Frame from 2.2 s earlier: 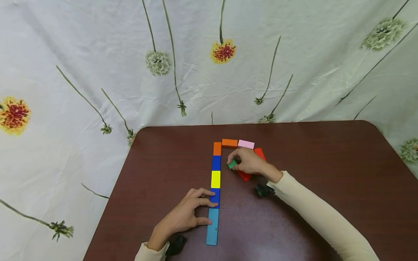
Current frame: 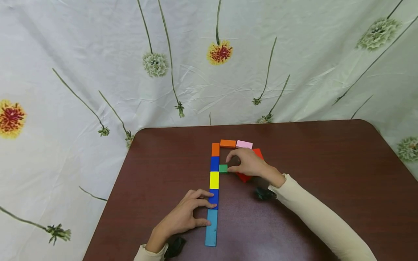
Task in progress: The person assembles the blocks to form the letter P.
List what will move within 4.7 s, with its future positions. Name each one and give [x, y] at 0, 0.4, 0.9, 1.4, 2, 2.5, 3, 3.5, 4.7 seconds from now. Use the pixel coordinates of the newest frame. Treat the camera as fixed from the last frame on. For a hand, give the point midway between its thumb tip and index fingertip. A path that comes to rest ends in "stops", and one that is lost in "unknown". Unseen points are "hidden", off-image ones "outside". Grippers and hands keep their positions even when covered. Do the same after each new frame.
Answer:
red rectangular block: [243, 176] [241, 173] [241, 173] [240, 173] [239, 173] [239, 171] stops
right hand: [219, 167] [228, 170] [230, 173] [229, 174] [229, 174] [229, 173] [228, 172] [228, 171] [233, 168]

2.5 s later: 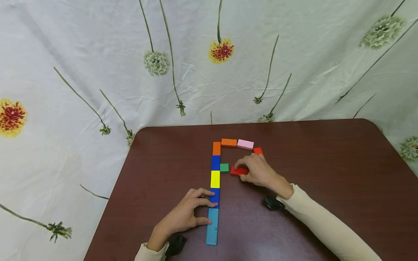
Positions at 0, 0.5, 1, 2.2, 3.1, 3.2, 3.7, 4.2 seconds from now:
right hand: [230, 172] [229, 171] [229, 170] [234, 167] [244, 171] stops

